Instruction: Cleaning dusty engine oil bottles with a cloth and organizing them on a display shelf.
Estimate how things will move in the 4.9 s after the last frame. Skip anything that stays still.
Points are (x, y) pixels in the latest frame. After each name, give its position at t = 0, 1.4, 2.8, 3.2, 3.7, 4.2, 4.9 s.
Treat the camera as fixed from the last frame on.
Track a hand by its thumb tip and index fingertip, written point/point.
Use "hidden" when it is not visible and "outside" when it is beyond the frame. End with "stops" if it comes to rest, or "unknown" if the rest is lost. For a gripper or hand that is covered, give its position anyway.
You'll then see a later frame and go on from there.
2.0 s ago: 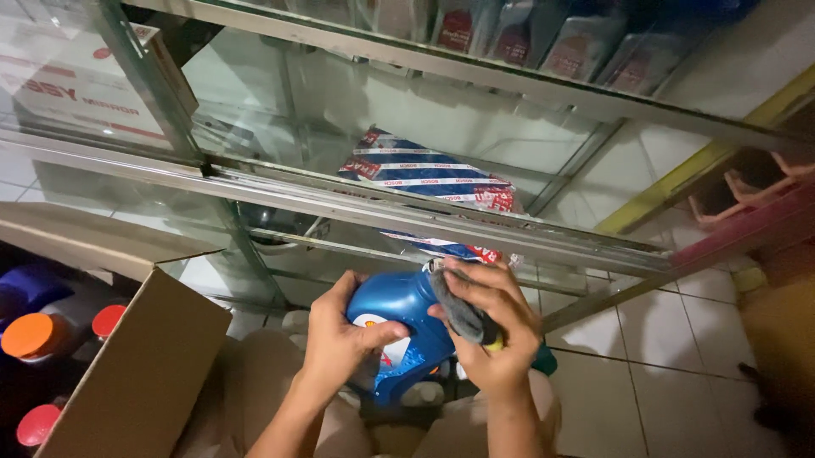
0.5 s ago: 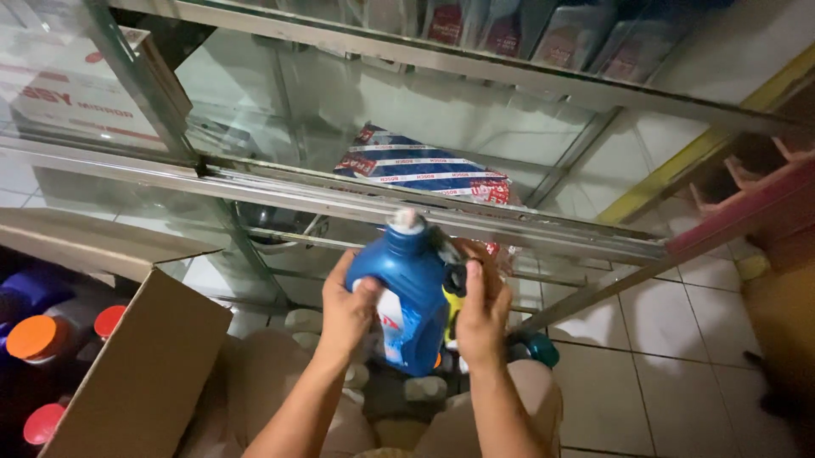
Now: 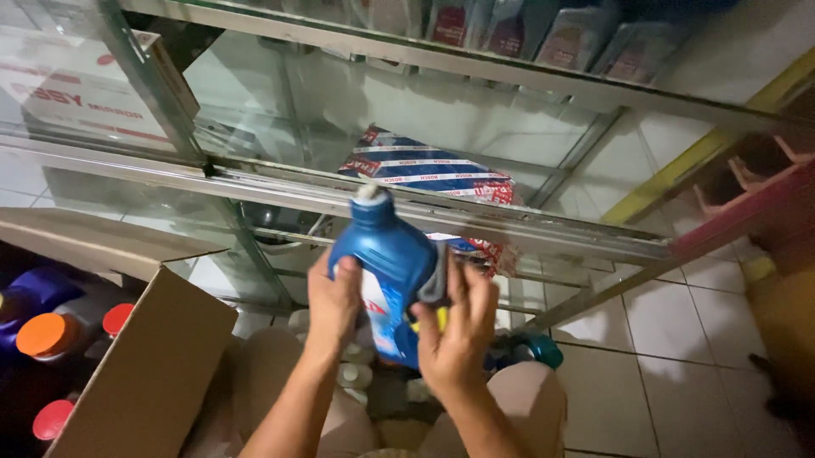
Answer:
blue Shell Helix oil bottle: (388, 280) (406, 243) (418, 304) (398, 273) (408, 295) (372, 253) (423, 241)
grey and yellow cloth: (436, 290) (473, 317) (448, 259) (409, 332) (436, 260) (421, 307) (495, 331)
left hand: (345, 257)/(363, 253) (322, 225)/(368, 219) (398, 282)/(403, 255) (377, 265)/(378, 250) (402, 290)/(379, 250) (339, 252)/(354, 217) (373, 243)/(421, 231)
right hand: (415, 300)/(450, 254) (434, 324)/(444, 285) (429, 247)/(428, 225) (387, 335)/(394, 301) (409, 254)/(412, 236) (402, 309)/(417, 272) (432, 327)/(521, 294)

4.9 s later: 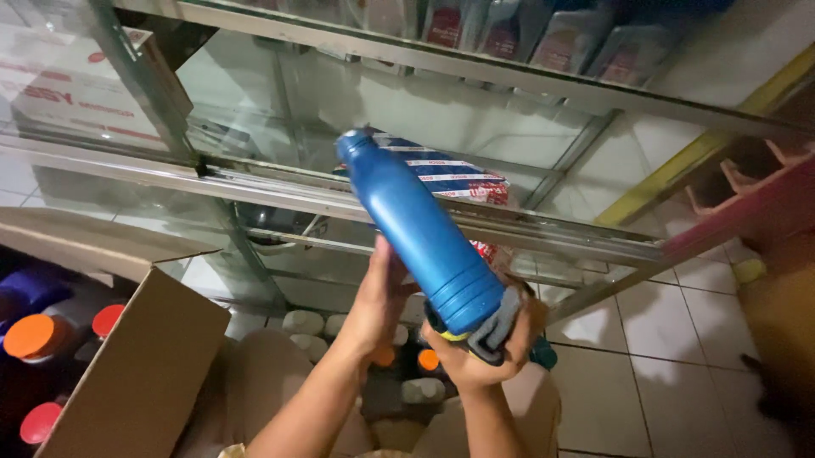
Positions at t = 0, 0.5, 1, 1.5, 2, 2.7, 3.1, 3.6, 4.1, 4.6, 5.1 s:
blue Shell Helix oil bottle: (420, 239) (412, 256) (400, 254) (376, 270) (361, 268) (401, 269) (422, 267) (414, 235) (411, 238) (409, 254) (411, 268)
grey and yellow cloth: (490, 328) (454, 355) (426, 327) (467, 325) (509, 318) (458, 255) (478, 241) (428, 265) (406, 281) (422, 263) (459, 235)
left hand: (370, 241)/(418, 229) (387, 273)/(418, 257) (368, 268)/(398, 246) (351, 298)/(382, 252) (331, 331)/(361, 267) (371, 322)/(412, 263) (390, 320)/(411, 251) (369, 269)/(411, 236) (360, 242)/(403, 242) (380, 259)/(409, 249) (410, 287)/(419, 260)
right hand: (429, 325)/(516, 292) (422, 349)/(423, 338) (397, 358)/(429, 311) (433, 337)/(453, 321) (512, 317)/(535, 282) (443, 262)/(452, 234) (457, 251)/(467, 217) (425, 286)/(438, 247) (376, 308)/(377, 275) (404, 280)/(415, 245) (444, 245)/(459, 215)

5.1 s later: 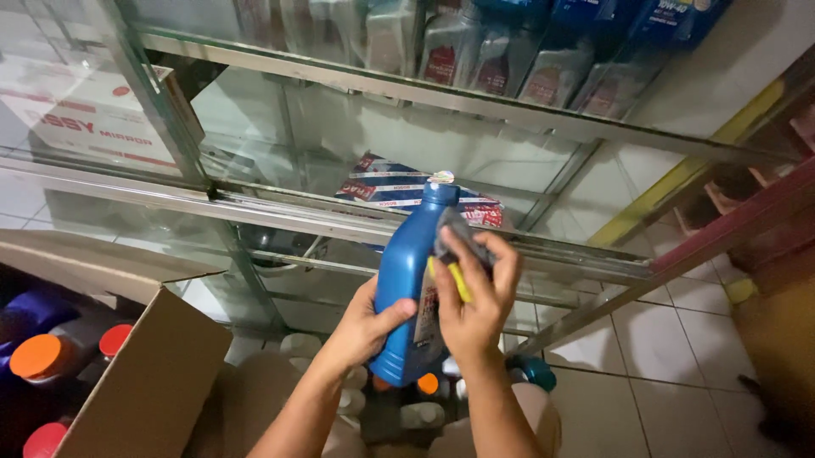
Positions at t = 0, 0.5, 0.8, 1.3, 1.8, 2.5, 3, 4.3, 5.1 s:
blue Shell Helix oil bottle: (410, 286) (413, 282) (422, 280) (421, 286) (421, 309) (419, 333) (415, 299) (418, 295) (404, 282)
grey and yellow cloth: (455, 252) (442, 264) (454, 236) (453, 254) (486, 274) (496, 287) (452, 274) (456, 279) (409, 279)
left hand: (410, 304)/(417, 278) (427, 339)/(407, 247) (433, 341)/(402, 241) (430, 346)/(402, 249) (412, 359)/(424, 297) (378, 375)/(403, 307) (418, 351)/(425, 287) (369, 294)/(413, 284) (365, 278)/(402, 276)
right hand: (441, 262)/(455, 233) (432, 275)/(433, 250) (444, 241)/(446, 221) (436, 262)/(437, 243) (497, 246)/(490, 242) (491, 301)/(463, 259) (424, 298)/(442, 253) (433, 297)/(443, 272) (390, 295)/(395, 263)

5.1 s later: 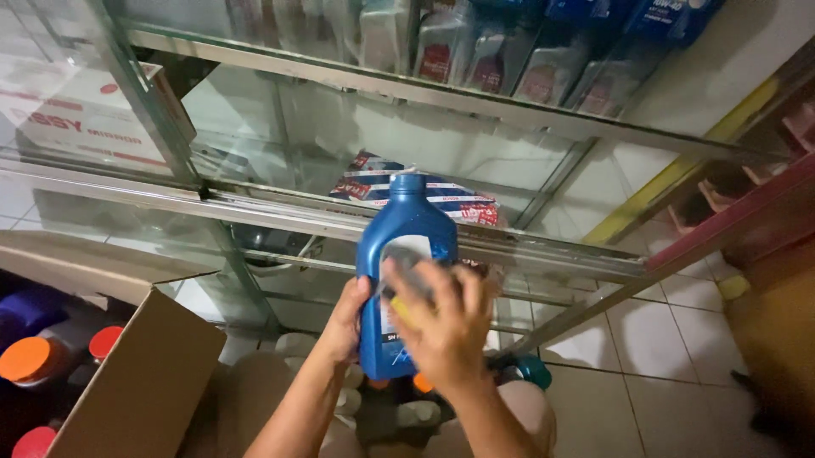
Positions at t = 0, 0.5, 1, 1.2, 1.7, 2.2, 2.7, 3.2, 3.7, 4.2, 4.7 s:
blue Shell Helix oil bottle: (402, 282) (405, 291) (389, 284) (405, 297) (387, 284) (394, 288) (420, 248) (399, 286) (391, 298) (391, 286) (388, 315)
grey and yellow cloth: (407, 280) (445, 272) (421, 321) (440, 279) (428, 317) (456, 321) (458, 314) (405, 317) (386, 321) (371, 334) (434, 292)
left hand: (363, 279)/(399, 276) (367, 297)/(404, 277) (347, 298)/(385, 272) (367, 306)/(405, 282) (340, 296)/(377, 271) (342, 289)/(381, 273) (427, 309)/(353, 233) (340, 280)/(409, 266) (331, 279)/(393, 281) (329, 279)/(388, 276) (330, 285)/(392, 272)
right hand: (389, 296)/(393, 263) (417, 291)/(429, 257) (392, 347)/(401, 309) (414, 300)/(429, 261) (390, 344)/(398, 307) (421, 342)/(433, 285) (420, 312)/(479, 271) (387, 361)/(396, 298) (366, 340)/(368, 301) (352, 359)/(349, 326) (406, 304)/(426, 264)

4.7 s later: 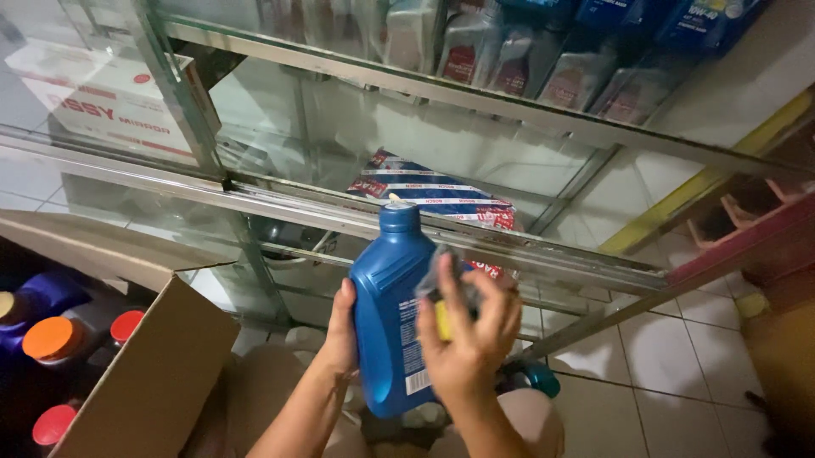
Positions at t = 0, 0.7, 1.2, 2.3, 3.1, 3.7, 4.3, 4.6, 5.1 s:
blue Shell Helix oil bottle: (397, 316) (407, 320) (396, 276) (416, 291) (414, 289) (414, 288) (392, 289) (397, 299) (407, 302)
grey and yellow cloth: (446, 295) (461, 279) (400, 348) (479, 346) (416, 324) (410, 340) (371, 355) (423, 321) (446, 327)
left hand: (341, 283)/(402, 272) (343, 283)/(407, 277) (350, 263)/(392, 252) (373, 319)/(403, 277) (365, 283)/(420, 290) (374, 294)/(410, 291) (334, 279)/(395, 281) (338, 285)/(394, 283) (351, 287)/(404, 289)
right hand: (417, 306)/(439, 267) (445, 272)/(447, 257) (375, 369)/(418, 307) (465, 363)/(457, 294) (390, 346)/(406, 295) (383, 346)/(391, 307) (352, 390)/(344, 341) (396, 325)/(401, 291) (428, 331)/(432, 301)

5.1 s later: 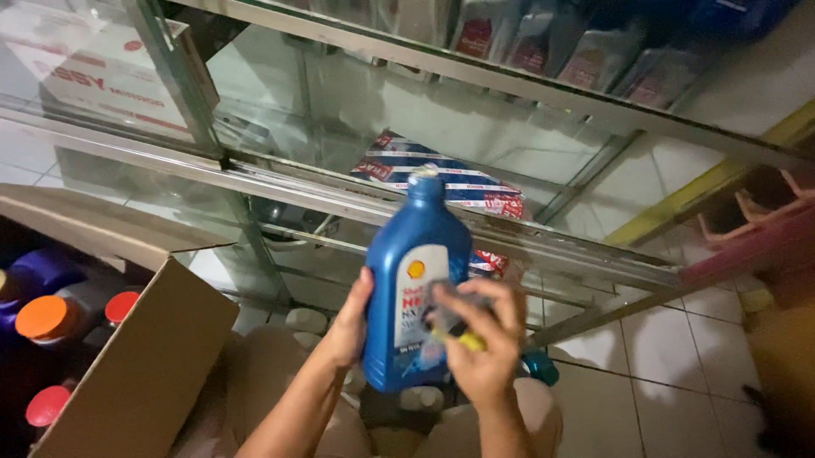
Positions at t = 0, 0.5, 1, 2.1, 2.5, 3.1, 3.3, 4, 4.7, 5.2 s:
blue Shell Helix oil bottle: (414, 290) (427, 303) (439, 293) (425, 307) (428, 302) (420, 296) (414, 292) (409, 289) (408, 296) (410, 290)
grey and yellow cloth: (456, 318) (454, 328) (434, 335) (501, 289) (496, 317) (519, 307) (528, 275) (470, 279) (469, 273) (484, 299)
left hand: (358, 273)/(411, 277) (377, 281)/(422, 289) (402, 293)/(429, 292) (363, 295)/(413, 289) (367, 274)/(409, 280) (418, 309)/(389, 239) (430, 316)/(399, 249) (432, 322)/(384, 271) (429, 326)/(381, 277) (424, 313)/(388, 264)
right hand: (436, 322)/(442, 291) (446, 343)/(435, 298) (403, 343)/(412, 314) (481, 289)/(504, 262) (462, 335)/(477, 292) (490, 327)/(536, 276) (570, 283)/(593, 240) (457, 251)/(450, 235) (442, 283)/(467, 239) (469, 300)/(473, 296)

